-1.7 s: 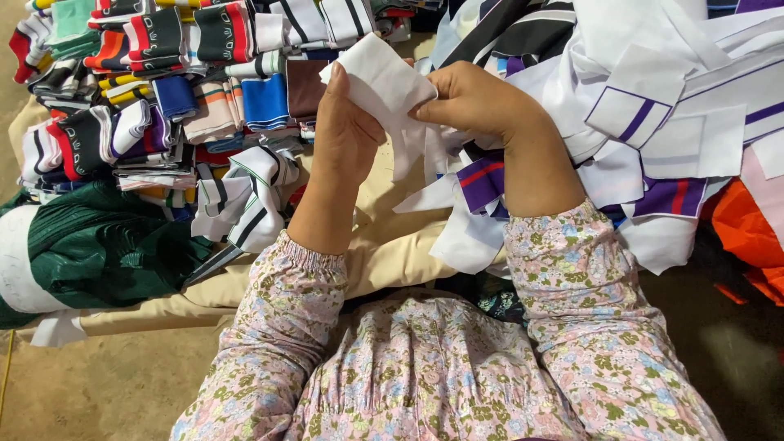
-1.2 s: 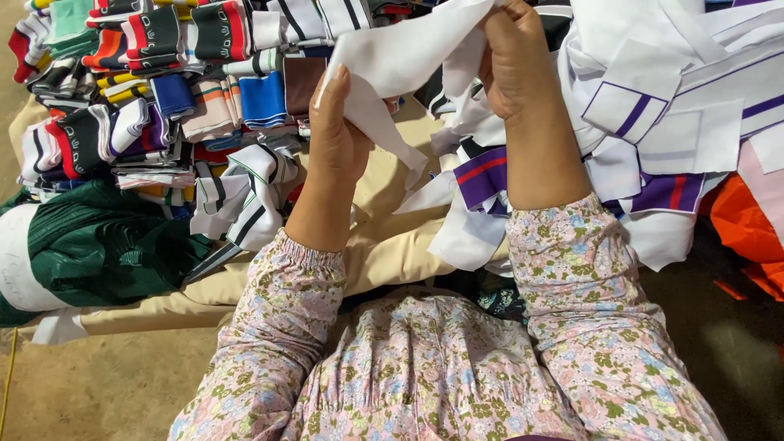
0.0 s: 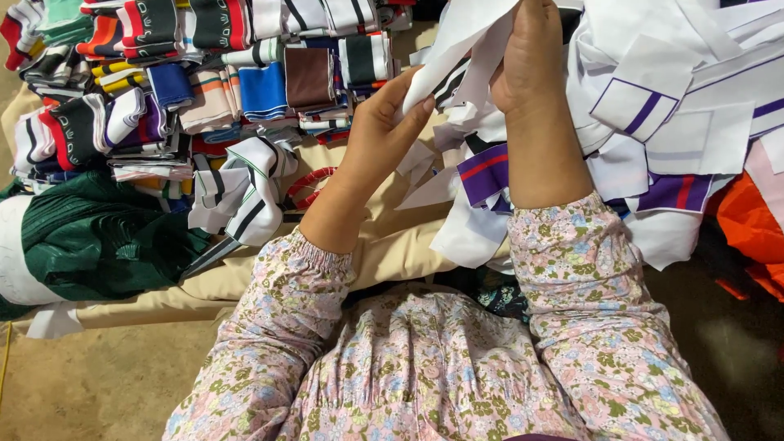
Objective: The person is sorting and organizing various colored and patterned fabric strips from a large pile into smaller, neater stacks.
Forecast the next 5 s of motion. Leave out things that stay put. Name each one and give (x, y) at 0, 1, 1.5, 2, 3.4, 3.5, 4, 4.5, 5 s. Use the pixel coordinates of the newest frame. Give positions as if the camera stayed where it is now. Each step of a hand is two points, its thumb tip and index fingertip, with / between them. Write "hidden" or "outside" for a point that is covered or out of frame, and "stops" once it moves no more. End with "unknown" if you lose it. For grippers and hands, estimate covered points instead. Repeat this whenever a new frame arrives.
plain white fabric strip: (459, 43) (412, 131) (414, 119) (444, 88) (446, 90) (450, 90) (435, 79) (432, 87) (409, 109)
left hand: (431, 103)/(431, 72) (372, 73)/(384, 58) (385, 75)/(396, 60) (442, 138)/(456, 142) (411, 100)/(399, 108) (416, 107)/(396, 124) (413, 92)/(412, 93) (414, 98)/(416, 102) (404, 89)/(409, 84)
right hand: outside/(449, 9) (436, 120)/(412, 124) (400, 76)/(396, 71) (449, 8)/(450, 7) outside/(517, 20) outside unknown

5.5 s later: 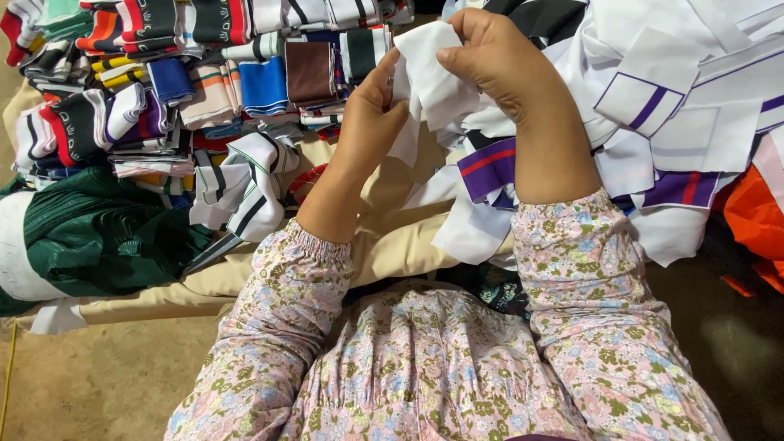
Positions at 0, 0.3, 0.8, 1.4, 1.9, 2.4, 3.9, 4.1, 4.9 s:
plain white fabric strip: (431, 76) (430, 74) (427, 68) (417, 86) (407, 90) (436, 86) (429, 105) (422, 113) (416, 122)
left hand: (407, 105)/(394, 49) (414, 112)/(396, 49) (401, 99)/(380, 38) (387, 80)/(371, 40) (390, 76)/(352, 23) (428, 110)/(398, 14) (422, 86)/(430, 112) (405, 73)/(423, 89) (395, 69)/(402, 80)
right hand: (435, 53)/(431, 42) (443, 44)/outside (440, 36)/(441, 4) (429, 77)/(409, 10) (435, 25)/(448, 77) (457, 6)/outside (431, 24)/(427, 15) (411, 51)/(406, 39) (419, 60)/(396, 44)

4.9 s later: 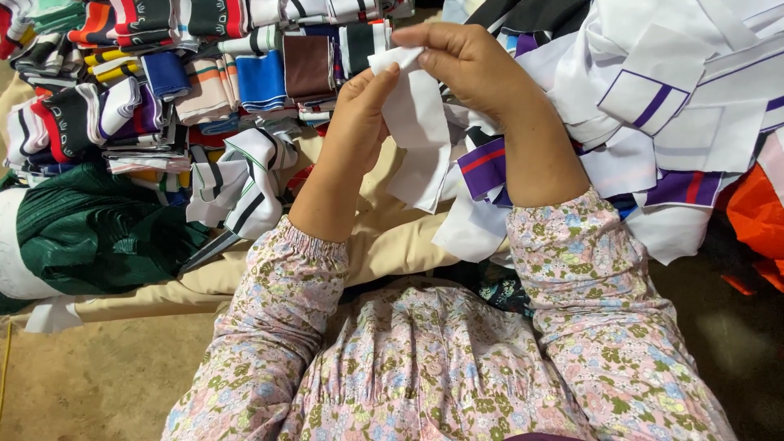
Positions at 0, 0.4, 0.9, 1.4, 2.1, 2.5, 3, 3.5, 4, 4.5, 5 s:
plain white fabric strip: (416, 120) (420, 113) (426, 103) (413, 121) (415, 112) (418, 84) (418, 80) (409, 105) (407, 89) (419, 79) (410, 88)
left hand: (395, 67)/(402, 78) (407, 72)/(422, 63) (412, 72)/(425, 97) (377, 66)/(396, 70) (406, 72)/(412, 54) (421, 91)/(428, 80) (407, 71)/(421, 92) (379, 70)/(394, 79) (394, 68)/(404, 64) (413, 77)/(417, 62) (388, 72)/(403, 76)
right hand: (419, 58)/(396, 40) (411, 52)/(416, 71) (419, 37)/(414, 28) (410, 79)/(400, 61) (410, 53)/(415, 74) (424, 30)/(415, 25) (423, 30)/(416, 29) (414, 71)/(402, 55) (425, 33)/(410, 11) (418, 47)/(414, 41) (428, 66)/(406, 46)

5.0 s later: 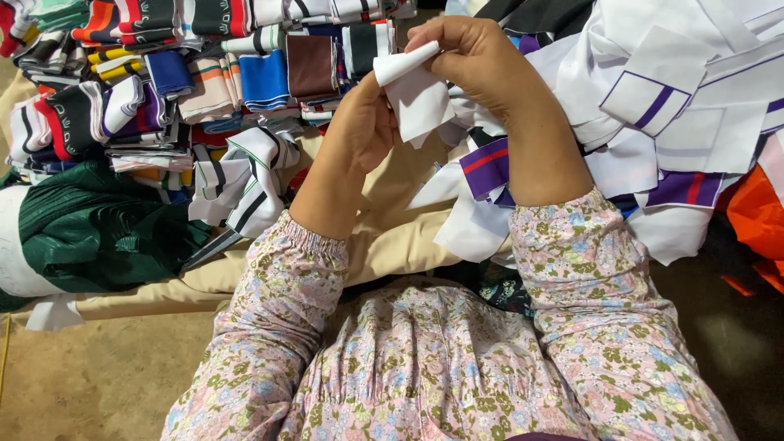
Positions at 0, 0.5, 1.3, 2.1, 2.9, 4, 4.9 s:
plain white fabric strip: (413, 88) (415, 83) (421, 78) (416, 74) (418, 87) (332, 31) (335, 43)
left hand: (391, 72)/(406, 76) (401, 69)/(411, 70) (403, 93)/(406, 52) (404, 84)/(383, 23) (408, 87)/(394, 31) (316, 34)/outside (319, 49)/outside
right hand: (431, 66)/(409, 46) (437, 50)/(410, 38) (438, 60)/(423, 50) (421, 66)/(417, 63) (418, 70)/(421, 69) (420, 64)/(417, 55) (417, 64)/(416, 56)

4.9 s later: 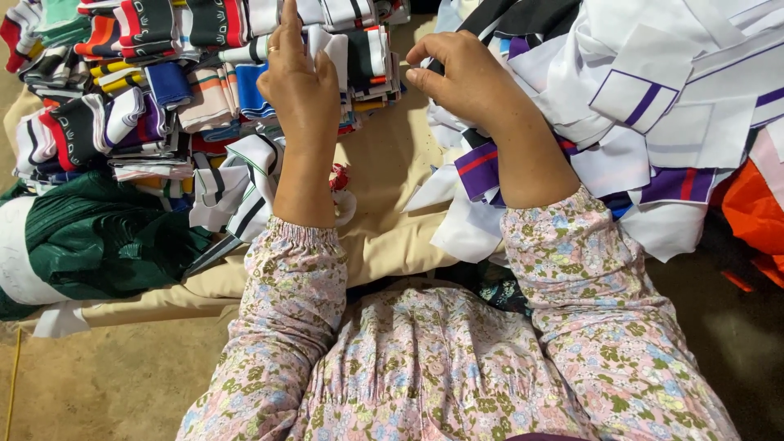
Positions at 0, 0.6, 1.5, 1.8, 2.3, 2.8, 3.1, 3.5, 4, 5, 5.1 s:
black fabric strip with white stripe and grey back: (481, 17) (479, 19) (481, 22) (482, 18) (427, 120) (463, 75) (423, 97) (399, 123) (408, 123) (420, 104) (423, 104)
left hand: (315, 60)/(287, 1) (330, 61)/(335, 50) (350, 58)/(359, 25) (384, 72)/(390, 30) (396, 70)/(419, 121) (453, 146)/(461, 144) (339, 95)/(363, 89) (394, 81)/(413, 87) (402, 84)/(401, 108) (415, 121)/(435, 118) (418, 128)/(436, 128)
right hand: (412, 72)/(410, 65) (433, 66)/(422, 65) (449, 91)/(438, 83) (430, 71)/(430, 73) (427, 105)/(416, 112) outside outside outside/(441, 10) (414, 58)/(426, 119) (431, 34)/(422, 37) (432, 34)/(428, 31)

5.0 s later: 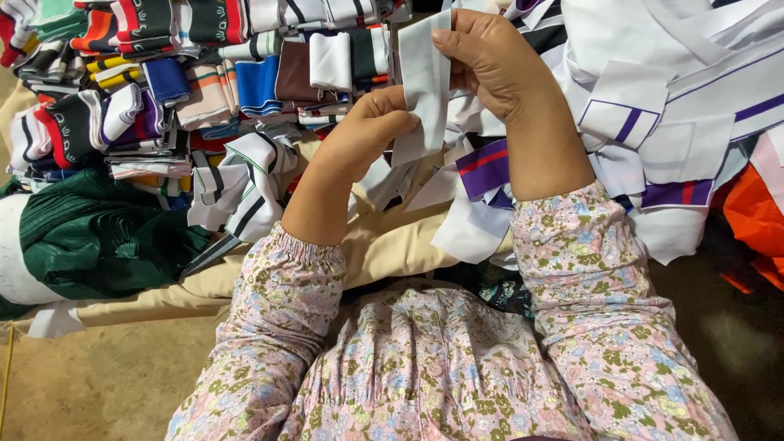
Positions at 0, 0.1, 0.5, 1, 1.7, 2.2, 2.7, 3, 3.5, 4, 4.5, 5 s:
black fabric strip with white stripe and grey back: (421, 104) (424, 104) (429, 104) (422, 97) (381, 121) (417, 102) (402, 109) (422, 91) (453, 97) (417, 104) (404, 104) (432, 81)
left hand: (416, 121)/(435, 118) (418, 128)/(436, 128) (431, 123)/(439, 136) (424, 111)/(429, 129) (377, 77)/(393, 37) (416, 101)/(418, 113) (395, 71)/(400, 40) (403, 96)/(415, 86) (404, 89)/(423, 83) (389, 69)/(410, 73) (373, 58)/(388, 43) (431, 115)/(445, 124)
right hand: (432, 34)/(423, 36) (433, 34)/(429, 31) (448, 15)/outside (455, 6)/outside (428, 37)/(416, 57) (444, 45)/(439, 47) (402, 80)/(398, 57) (442, 36)/(438, 32) (509, 34)/(477, 34) (415, 44)/(400, 32) (414, 76)/(412, 74) (464, 7)/outside

